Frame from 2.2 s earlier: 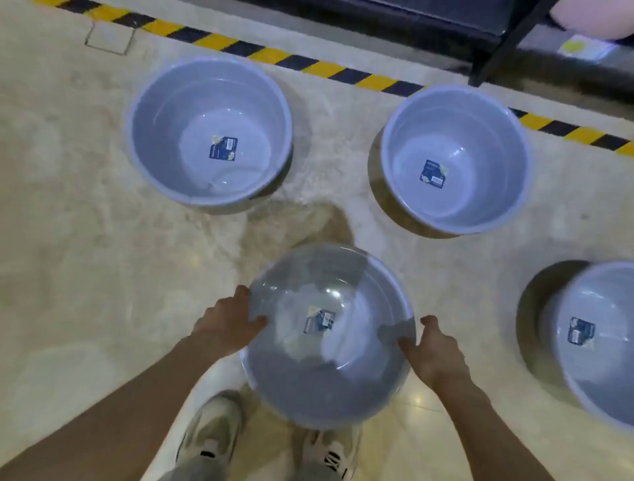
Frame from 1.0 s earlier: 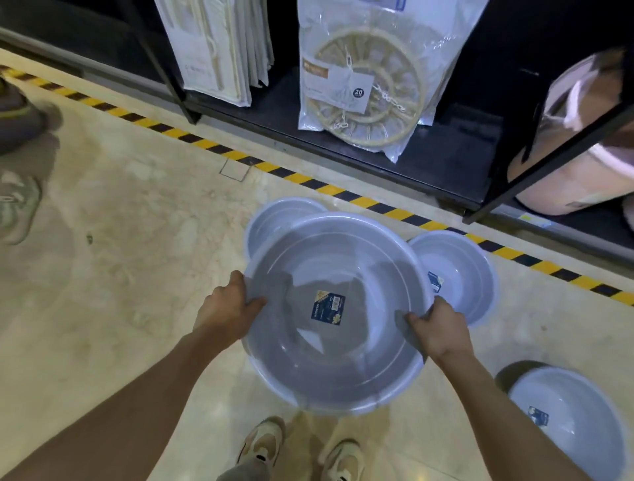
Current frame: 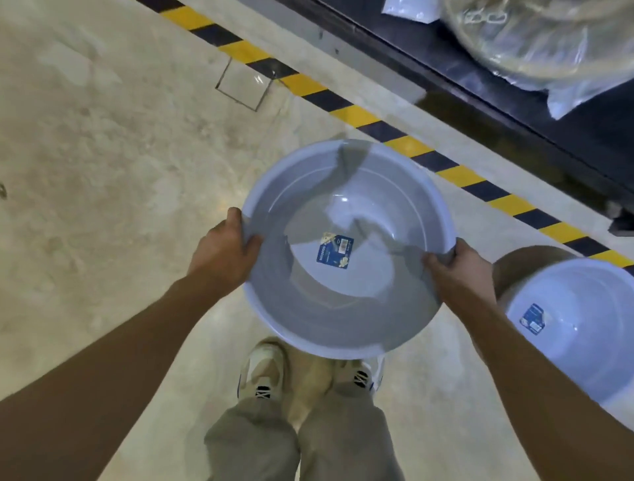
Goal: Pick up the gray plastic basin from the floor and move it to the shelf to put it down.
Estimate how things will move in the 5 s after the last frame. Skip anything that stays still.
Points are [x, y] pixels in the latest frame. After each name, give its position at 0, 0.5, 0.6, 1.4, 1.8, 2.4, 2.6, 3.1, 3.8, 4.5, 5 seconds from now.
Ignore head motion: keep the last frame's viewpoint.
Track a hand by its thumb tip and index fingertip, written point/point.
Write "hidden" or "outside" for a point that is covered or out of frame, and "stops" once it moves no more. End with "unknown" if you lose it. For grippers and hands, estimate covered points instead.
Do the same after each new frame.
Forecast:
gray plastic basin: [347, 249] [342, 241] [340, 242] [343, 242] [543, 312] outside outside outside [586, 347] outside outside
left hand: [258, 232]/[238, 228] [271, 234]/[258, 233] [272, 236]/[255, 235] [281, 259]/[272, 244] [378, 289]/[379, 271] outside outside [599, 304]/[577, 278] [547, 299]/[550, 279] outside outside
right hand: [428, 252]/[437, 255] [403, 254]/[416, 258] [401, 254]/[417, 257] [408, 275]/[414, 272] outside outside outside outside [595, 419]/[599, 421] outside outside

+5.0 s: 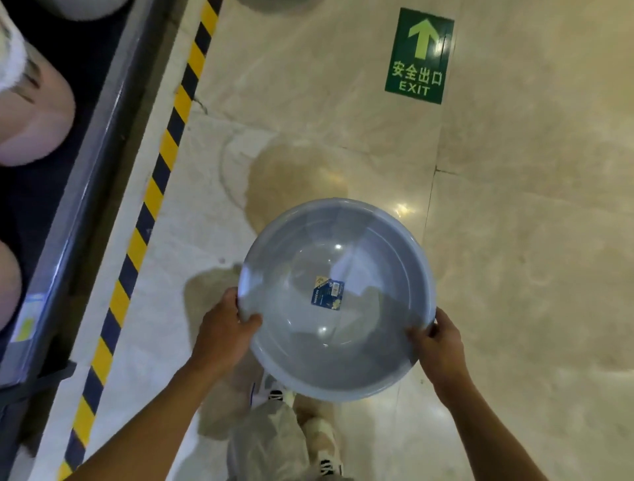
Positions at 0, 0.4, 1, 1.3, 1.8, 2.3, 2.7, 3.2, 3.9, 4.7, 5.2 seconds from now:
gray plastic basin: [337, 300] [337, 291] [344, 272] [431, 157] hidden hidden hidden hidden outside outside outside
left hand: [260, 316]/[251, 297] [276, 299]/[264, 284] [277, 273]/[263, 256] [291, 166]/[265, 129] unknown
right hand: [410, 333]/[414, 311] [394, 315]/[403, 300] [414, 293]/[418, 272] [592, 199]/[595, 148] unknown

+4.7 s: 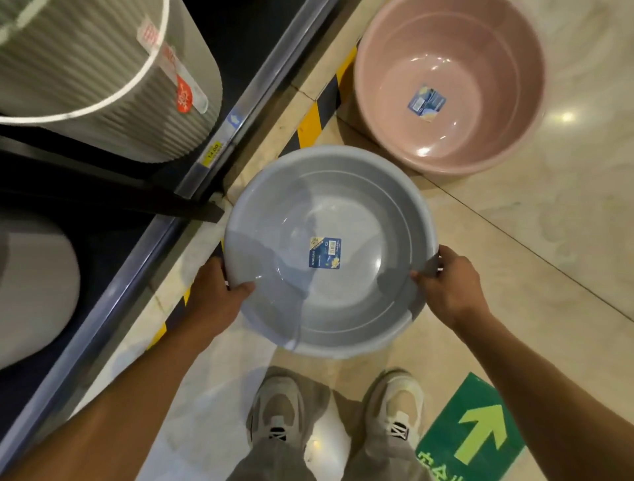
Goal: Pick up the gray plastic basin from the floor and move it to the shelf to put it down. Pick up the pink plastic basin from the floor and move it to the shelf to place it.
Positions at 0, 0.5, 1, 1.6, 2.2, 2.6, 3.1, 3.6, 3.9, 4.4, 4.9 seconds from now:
pink plastic basin: [450, 81] [450, 81] [450, 81] [450, 81] [450, 81] [450, 81] [451, 78] [447, 95] outside hidden hidden
left hand: [253, 284]/[232, 269] [248, 274]/[234, 246] [325, 239]/[319, 194] unknown
right hand: [416, 275]/[424, 263] [423, 265]/[441, 238] [558, 263]/[574, 235] unknown

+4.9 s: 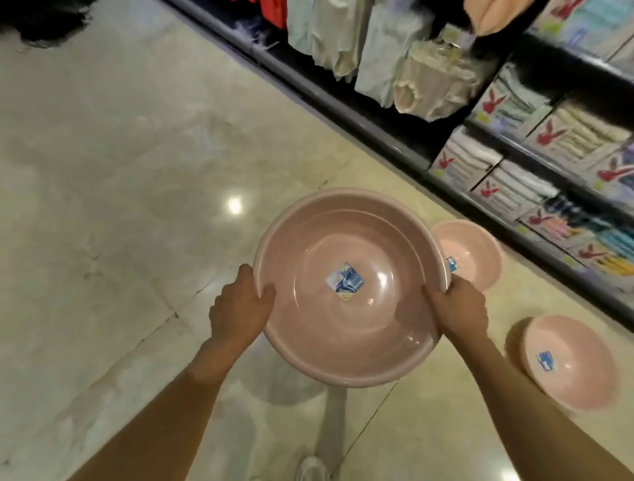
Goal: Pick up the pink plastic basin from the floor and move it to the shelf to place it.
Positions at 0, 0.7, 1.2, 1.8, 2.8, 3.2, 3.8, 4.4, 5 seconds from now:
pink plastic basin: [351, 287] [375, 253] [370, 264] [371, 262] [498, 238] [479, 253] [457, 263] [481, 264] [612, 336]
left hand: [275, 280]/[258, 284] [337, 228]/[328, 226] [337, 243]/[329, 240] [338, 245]/[332, 241] [465, 201]/[455, 193] [457, 219]/[447, 212] [440, 235]/[431, 226] [470, 236]/[461, 226] [598, 286]/[593, 274]
right hand: [427, 284]/[435, 289] [422, 261]/[424, 273] [406, 272]/[410, 284] [406, 275]/[413, 282] [550, 262]/[557, 277] [518, 278]/[523, 289] [489, 291]/[491, 298] [520, 300]/[521, 307] outside

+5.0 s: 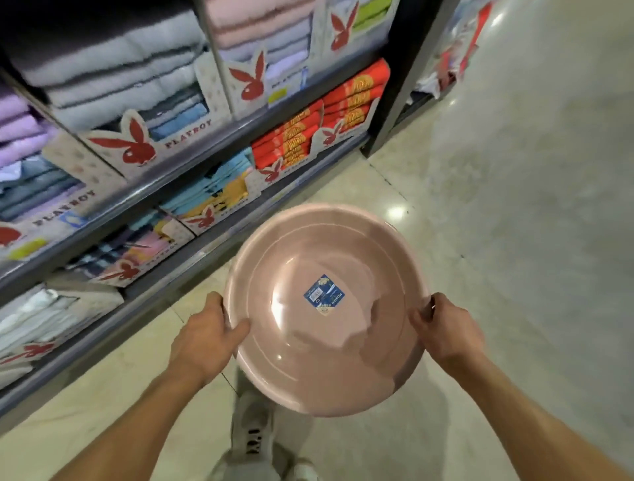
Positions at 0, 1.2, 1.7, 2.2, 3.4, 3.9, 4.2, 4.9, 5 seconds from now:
pink plastic basin: [327, 309] [343, 301] [410, 265] hidden hidden hidden hidden outside outside
left hand: [250, 317]/[226, 321] [297, 295]/[286, 287] [343, 246]/[333, 241] unknown
right hand: [416, 309]/[432, 321] [391, 320]/[399, 322] [483, 300]/[486, 304] unknown

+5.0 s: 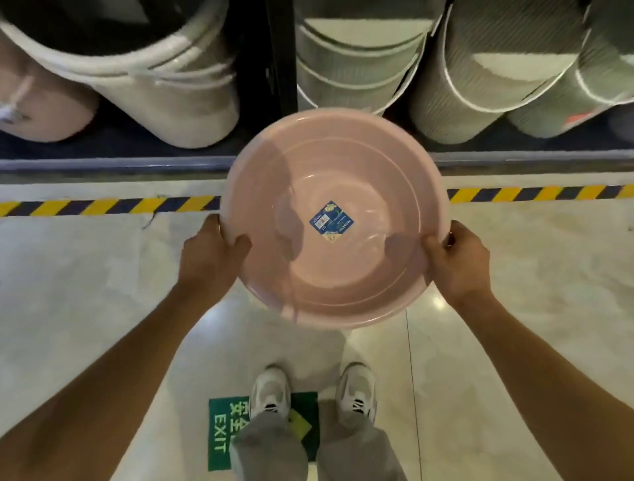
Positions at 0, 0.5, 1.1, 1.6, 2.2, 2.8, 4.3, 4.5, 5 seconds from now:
pink plastic basin: [335, 218] [325, 238] [326, 248] [327, 249] [326, 240] hidden hidden hidden hidden
left hand: [245, 235]/[228, 227] [269, 260]/[255, 254] [271, 264]/[257, 258] [285, 273]/[271, 264] [273, 271]/[262, 258] unknown
right hand: [428, 233]/[430, 242] [384, 252]/[390, 257] [381, 262]/[389, 260] [365, 270]/[367, 264] [383, 264]/[383, 258] unknown

